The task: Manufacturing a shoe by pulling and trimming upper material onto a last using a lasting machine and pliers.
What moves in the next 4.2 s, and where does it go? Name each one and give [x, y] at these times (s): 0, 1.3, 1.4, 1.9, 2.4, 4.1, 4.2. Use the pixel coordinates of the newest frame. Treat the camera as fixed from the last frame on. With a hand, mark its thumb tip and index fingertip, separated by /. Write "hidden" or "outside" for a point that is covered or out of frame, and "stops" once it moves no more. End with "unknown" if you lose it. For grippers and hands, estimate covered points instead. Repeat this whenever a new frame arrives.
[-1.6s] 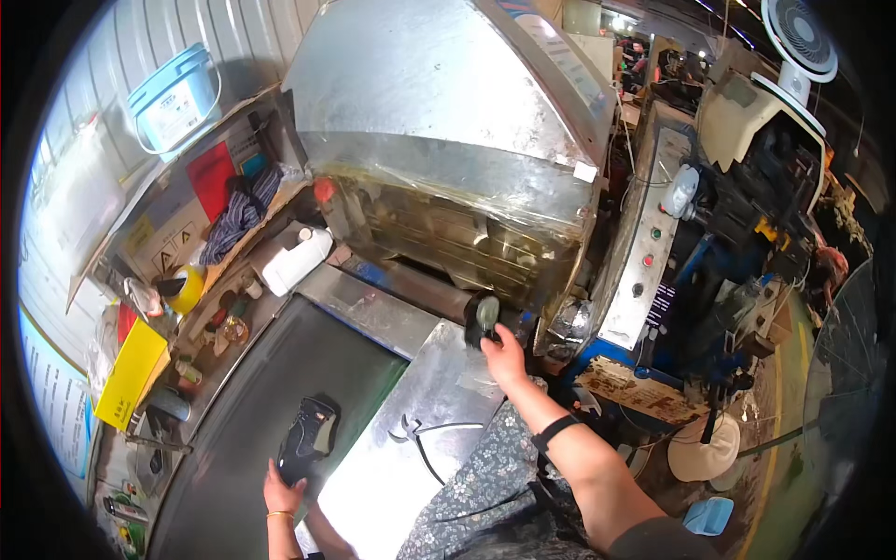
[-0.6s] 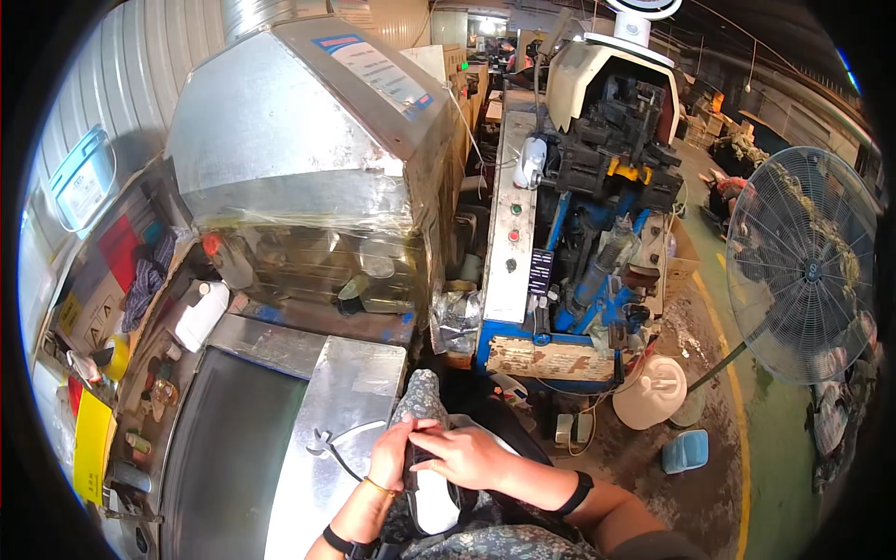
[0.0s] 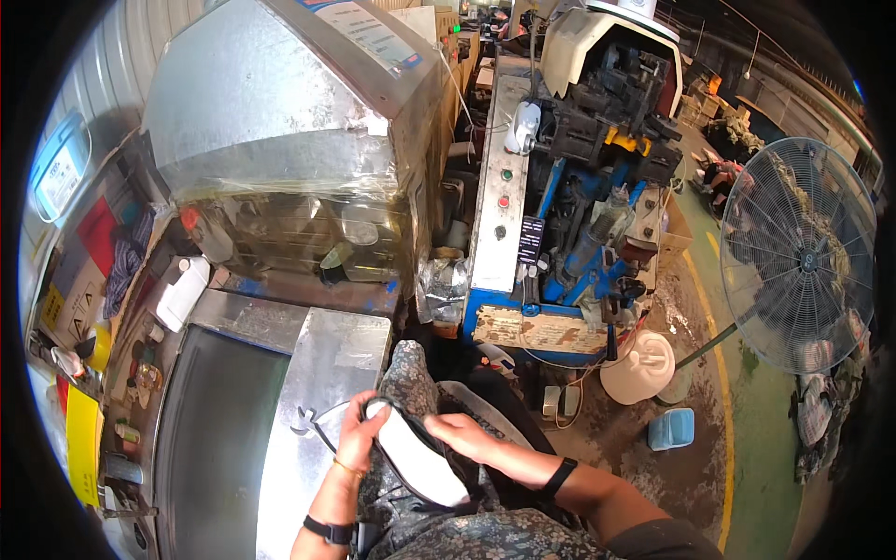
black shoe on a last: [417, 456] [384, 463] [385, 454] [389, 468] [386, 429] [645, 178] [642, 176]
left hand: [388, 413]/[381, 397] [376, 458]/[355, 440] [372, 452]/[358, 439] [355, 402]/[369, 405] [342, 409]/[361, 403] [423, 468]/[423, 456] [422, 462]/[423, 450]
right hand: [429, 418]/[419, 435] [393, 448]/[399, 419] [394, 441]/[404, 412] [368, 394]/[382, 397] [418, 463]/[407, 418] [611, 221]/[622, 187] [610, 218]/[620, 185]

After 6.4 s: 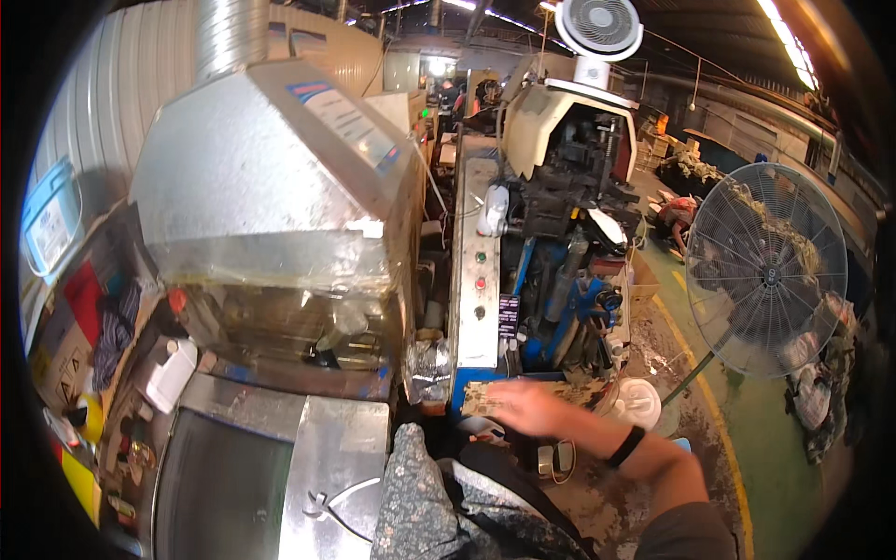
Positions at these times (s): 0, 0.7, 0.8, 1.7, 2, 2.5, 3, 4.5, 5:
black shoe on a last: [605, 228] [599, 215] [597, 216] [550, 317] [404, 519] [370, 437] [348, 361] stops
black shoe on a last: hidden hidden hidden outside outside [297, 549] [286, 528] [272, 524] [284, 526]
right hand: [495, 412]/[488, 398] [587, 239]/[602, 210] [587, 237]/[599, 206] [539, 380]/[574, 339] [469, 524]/[439, 479] [392, 436]/[386, 428] [481, 374]/[481, 356] [498, 368]/[505, 343] [514, 363]/[515, 363]

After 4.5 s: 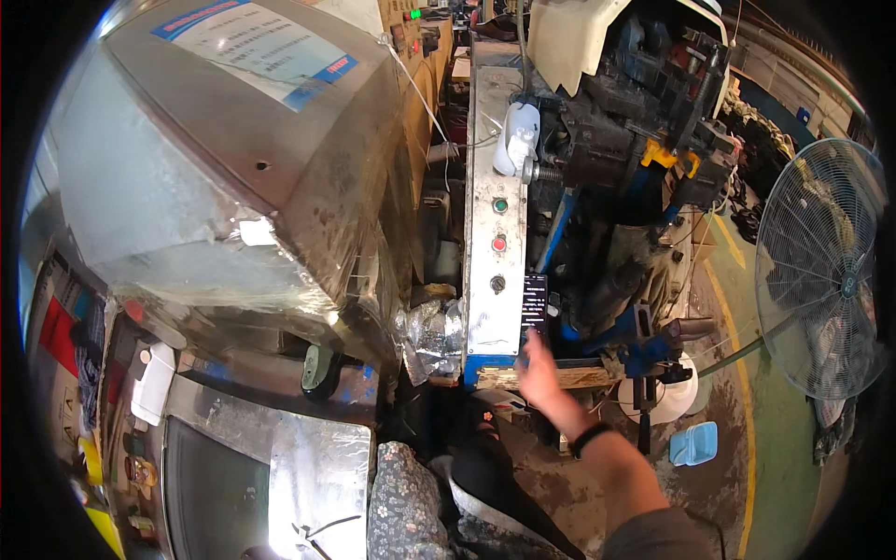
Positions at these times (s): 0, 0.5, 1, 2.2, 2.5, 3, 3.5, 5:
black shoe on a last: [262, 554] outside outside [376, 531] [377, 530] [368, 529] [365, 529] hidden
black smartphone: [533, 304] [533, 304] [533, 304] [533, 304] [538, 300] [544, 274] [540, 261] [497, 393]
left hand: outside outside [245, 505]/[258, 469] [363, 527]/[364, 512] [375, 544]/[362, 520] [371, 546]/[360, 521] [384, 549]/[380, 526] [453, 433]/[456, 396]
right hand: [521, 359]/[533, 327] [543, 342]/[544, 340] [368, 548]/[345, 512] [555, 314]/[553, 321] [549, 309]/[546, 315] [554, 292]/[545, 292] [552, 282]/[552, 277] [490, 423]/[494, 420]

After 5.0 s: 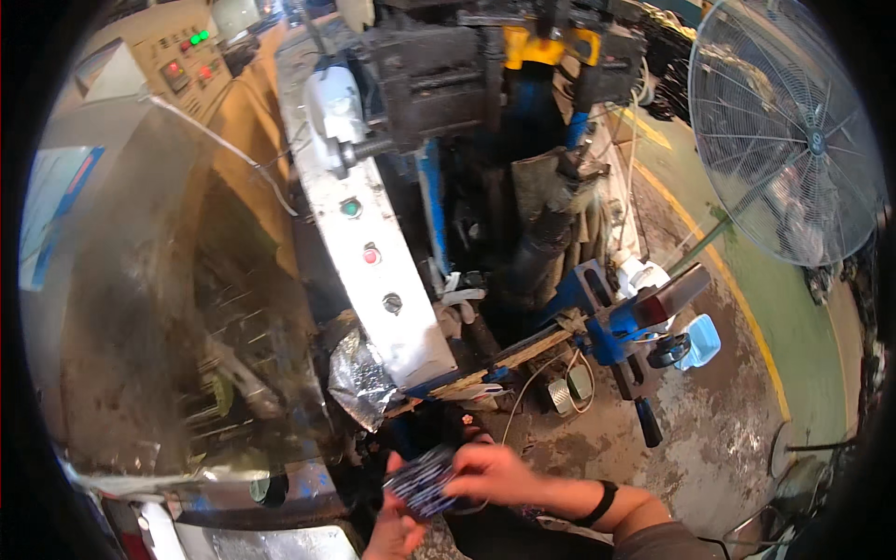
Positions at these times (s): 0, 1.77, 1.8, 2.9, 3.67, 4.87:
black smartphone: [426, 483] [452, 270] [447, 273] [437, 274] stops
left hand: [410, 521]/[401, 460] outside outside outside outside outside
right hand: [448, 485]/[453, 477] [467, 265]/[461, 262] [464, 266]/[458, 262] [441, 270]/[443, 262] [452, 261]/[466, 257] outside

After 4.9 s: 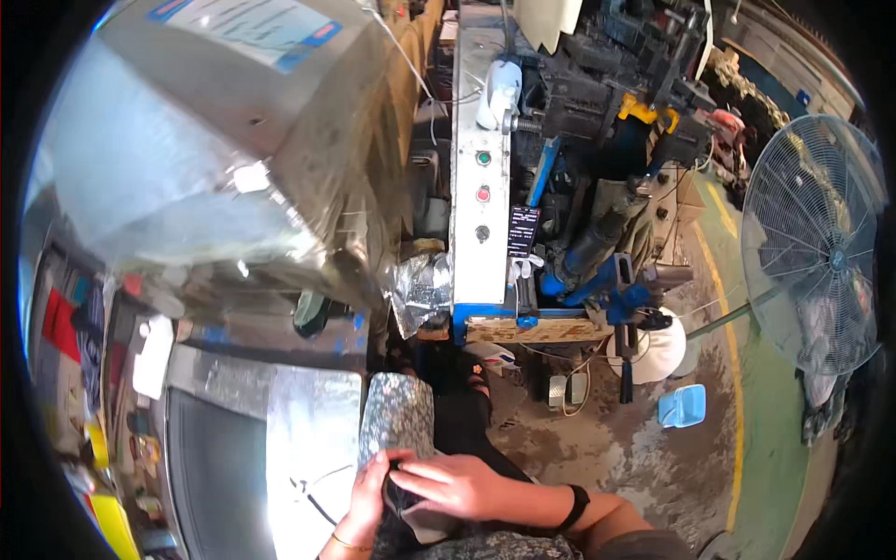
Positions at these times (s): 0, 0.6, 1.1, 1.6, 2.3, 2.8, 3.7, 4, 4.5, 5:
black shoe on a last: [417, 511] [419, 530] [415, 536] [414, 526] [390, 527] [380, 536] [735, 207] [715, 201] [705, 174] [659, 145]
left hand: [379, 454]/[407, 456] [403, 501]/[382, 477] [399, 500]/[384, 476] [361, 480]/[374, 458] [334, 487]/[364, 472] [332, 466]/[355, 466] [413, 532]/[412, 523] [411, 529]/[410, 523] [407, 516]/[408, 507] outside
right hand: [420, 507]/[397, 471] [428, 516]/[421, 497] [425, 495]/[435, 506] [428, 496]/[424, 476] [403, 494]/[405, 471] [361, 460]/[368, 452] [667, 223]/[675, 177] [631, 235]/[647, 187] [632, 213]/[641, 170] [651, 153]/[658, 126]

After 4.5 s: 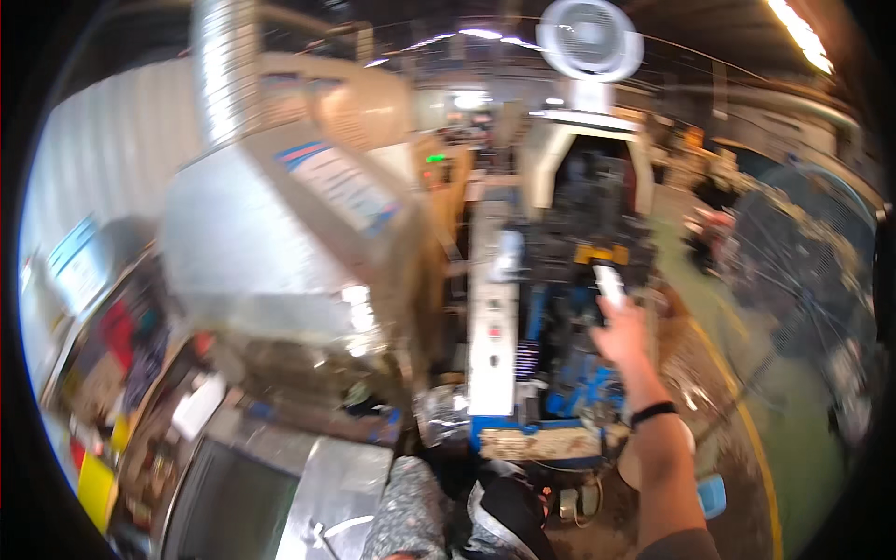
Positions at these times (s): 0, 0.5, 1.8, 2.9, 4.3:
black shoe on a last: hidden outside outside [405, 559] outside
left hand: outside/[415, 558] outside [403, 510]/[425, 519] [408, 537]/[401, 521] [387, 502]/[393, 511]
right hand: [602, 329]/[607, 298] [621, 285]/[625, 264] [410, 553]/[407, 528] [424, 554]/[434, 535] [399, 496]/[406, 499]

